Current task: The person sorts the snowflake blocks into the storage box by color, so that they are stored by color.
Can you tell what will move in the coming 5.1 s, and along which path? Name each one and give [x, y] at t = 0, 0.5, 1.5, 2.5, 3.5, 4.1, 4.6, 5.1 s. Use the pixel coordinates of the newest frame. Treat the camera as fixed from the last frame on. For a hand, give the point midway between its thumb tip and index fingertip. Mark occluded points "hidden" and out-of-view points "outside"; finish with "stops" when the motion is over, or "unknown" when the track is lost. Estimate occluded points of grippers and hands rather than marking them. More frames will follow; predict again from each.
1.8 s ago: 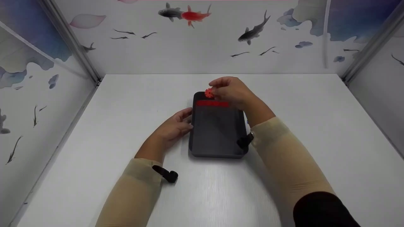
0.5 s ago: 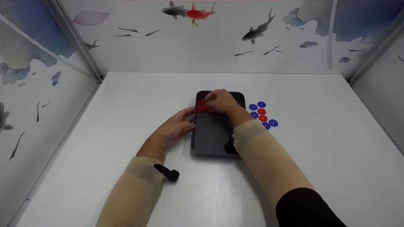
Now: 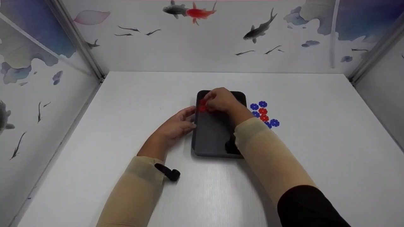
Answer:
red snowflake block: [263, 112] [263, 112] [263, 112] [264, 111] [237, 96] [209, 96] [210, 107] [211, 107]
right hand: [209, 104] [208, 96] [264, 100] [267, 108] [242, 91] [212, 91] [212, 100] [216, 102]

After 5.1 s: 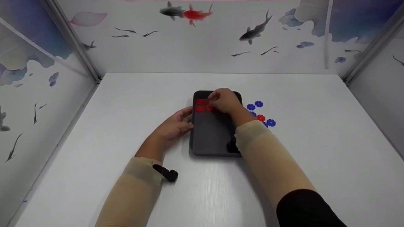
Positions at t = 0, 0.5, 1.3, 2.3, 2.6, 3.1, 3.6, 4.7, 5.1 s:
red snowflake block: [261, 118] [261, 118] [261, 118] [260, 118] [261, 117] [262, 116] [244, 102] [216, 106] [218, 108]
right hand: [213, 102] [211, 98] [246, 90] [260, 115] [261, 115] [262, 112] [248, 96] [219, 98] [220, 100]

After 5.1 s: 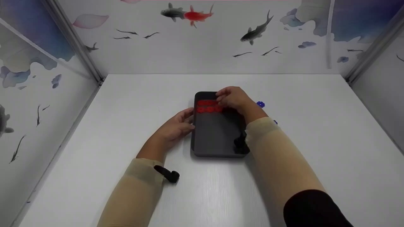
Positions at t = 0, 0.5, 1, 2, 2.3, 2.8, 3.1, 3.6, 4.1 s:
blue snowflake block: [261, 104] [261, 104] [261, 104] [260, 104] [263, 103] [259, 97] [240, 96] [211, 99] [200, 109]
right hand: [221, 101] [226, 90] [253, 90] [262, 104] [264, 101] [262, 92] [244, 90] [214, 94] [203, 103]

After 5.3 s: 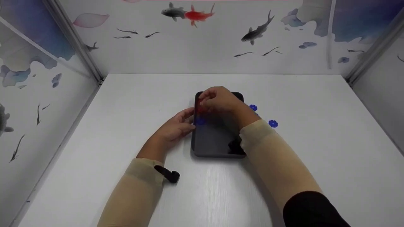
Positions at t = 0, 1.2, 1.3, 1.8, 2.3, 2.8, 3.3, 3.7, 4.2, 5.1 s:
blue snowflake block: [253, 108] [253, 108] [253, 108] [253, 106] [255, 105] [248, 95] [226, 95] [211, 96] [209, 111] [209, 121]
right hand: [204, 104] [255, 101] [255, 103] [257, 104] [258, 104] [252, 93] [231, 91] [215, 91] [211, 106] [211, 102]

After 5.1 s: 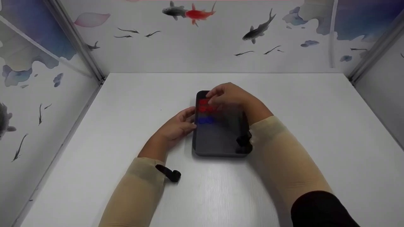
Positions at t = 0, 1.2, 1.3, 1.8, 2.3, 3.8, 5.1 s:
blue snowflake block: [255, 114] [255, 114] [255, 114] [255, 114] [258, 108] [218, 116] [220, 120]
right hand: [212, 102] [257, 109] [257, 111] [258, 115] [261, 104] [220, 111] [241, 104]

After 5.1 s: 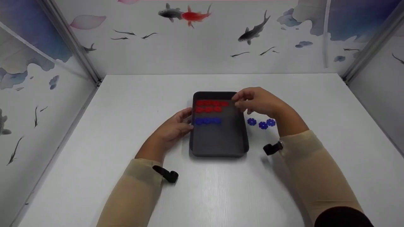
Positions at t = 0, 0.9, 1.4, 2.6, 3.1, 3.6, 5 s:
blue snowflake block: [271, 122] [271, 122] [271, 122] [249, 113] [226, 111] [225, 117] [226, 120]
right hand: [237, 104] [272, 114] [273, 120] [252, 107] [229, 107] [226, 110] [223, 108]

